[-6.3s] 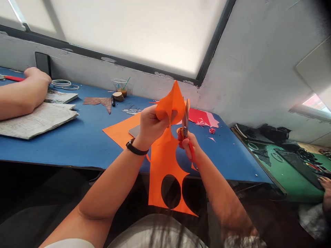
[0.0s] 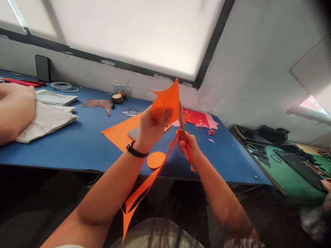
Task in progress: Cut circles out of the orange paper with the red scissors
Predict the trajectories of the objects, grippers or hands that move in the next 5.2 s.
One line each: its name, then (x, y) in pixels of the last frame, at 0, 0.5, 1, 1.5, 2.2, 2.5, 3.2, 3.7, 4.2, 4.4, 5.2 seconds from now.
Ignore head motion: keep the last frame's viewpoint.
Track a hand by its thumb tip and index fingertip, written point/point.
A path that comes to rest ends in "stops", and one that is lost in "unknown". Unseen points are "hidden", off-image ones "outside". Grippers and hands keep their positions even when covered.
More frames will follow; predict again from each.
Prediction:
orange paper sheet with circular cutouts: (167, 114) (170, 110) (169, 110) (168, 153) (168, 156) (168, 159) (169, 156) (169, 156) (166, 164) (167, 162) (167, 160)
left hand: (174, 106)/(164, 122) (175, 107)/(164, 120) (175, 107)/(163, 120) (176, 109)/(160, 120) (178, 110)/(163, 121) (178, 111)/(163, 122) (180, 111)/(162, 124) (177, 110)/(163, 123) (178, 111)/(165, 122) (177, 110)/(164, 121) (177, 108)/(164, 120)
right hand: (173, 138)/(175, 138) (178, 137)/(178, 141) (179, 138)/(177, 141) (178, 137)/(180, 143) (178, 138)/(180, 142) (180, 138)/(179, 143) (177, 137)/(179, 142) (177, 137)/(178, 142) (179, 139)/(171, 136) (179, 139)/(173, 139) (179, 139)/(178, 143)

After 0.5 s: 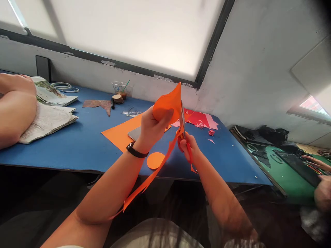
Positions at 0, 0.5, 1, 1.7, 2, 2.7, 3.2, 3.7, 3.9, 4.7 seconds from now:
orange paper sheet with circular cutouts: (170, 110) (170, 110) (169, 154) (168, 156) (168, 159) (169, 156) (169, 156) (166, 165) (167, 163) (168, 160)
right hand: (178, 138)/(178, 142) (179, 138)/(177, 141) (178, 137)/(180, 143) (178, 138)/(180, 143) (180, 139)/(179, 143) (178, 137)/(179, 143) (177, 138)/(178, 142) (179, 139)/(171, 136) (179, 140)/(173, 139) (179, 140)/(178, 143)

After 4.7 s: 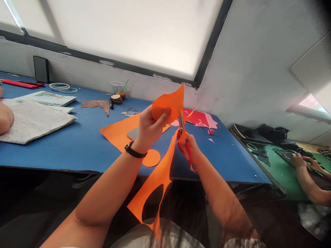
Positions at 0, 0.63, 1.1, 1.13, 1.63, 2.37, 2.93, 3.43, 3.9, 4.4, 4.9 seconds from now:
orange paper sheet with circular cutouts: (167, 160) (168, 155) (169, 153) (169, 154) (165, 152) (166, 152) (165, 152) (164, 152) (158, 153) (163, 153) (163, 153)

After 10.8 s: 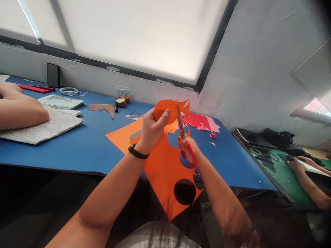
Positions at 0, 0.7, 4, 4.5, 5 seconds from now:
left hand: (176, 107)/(164, 121) (177, 111)/(164, 123) (180, 117)/(173, 125) (179, 119)/(172, 127) (179, 118)/(172, 127)

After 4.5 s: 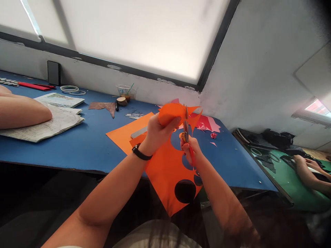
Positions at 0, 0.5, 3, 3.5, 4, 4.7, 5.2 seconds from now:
orange paper sheet with circular cutouts: (167, 160) (167, 160) (166, 160) (166, 161) (165, 163) (158, 169) (157, 169)
left hand: (181, 118)/(173, 127) (181, 117)/(173, 127) (177, 111)/(168, 126) (178, 113)/(172, 126) stops

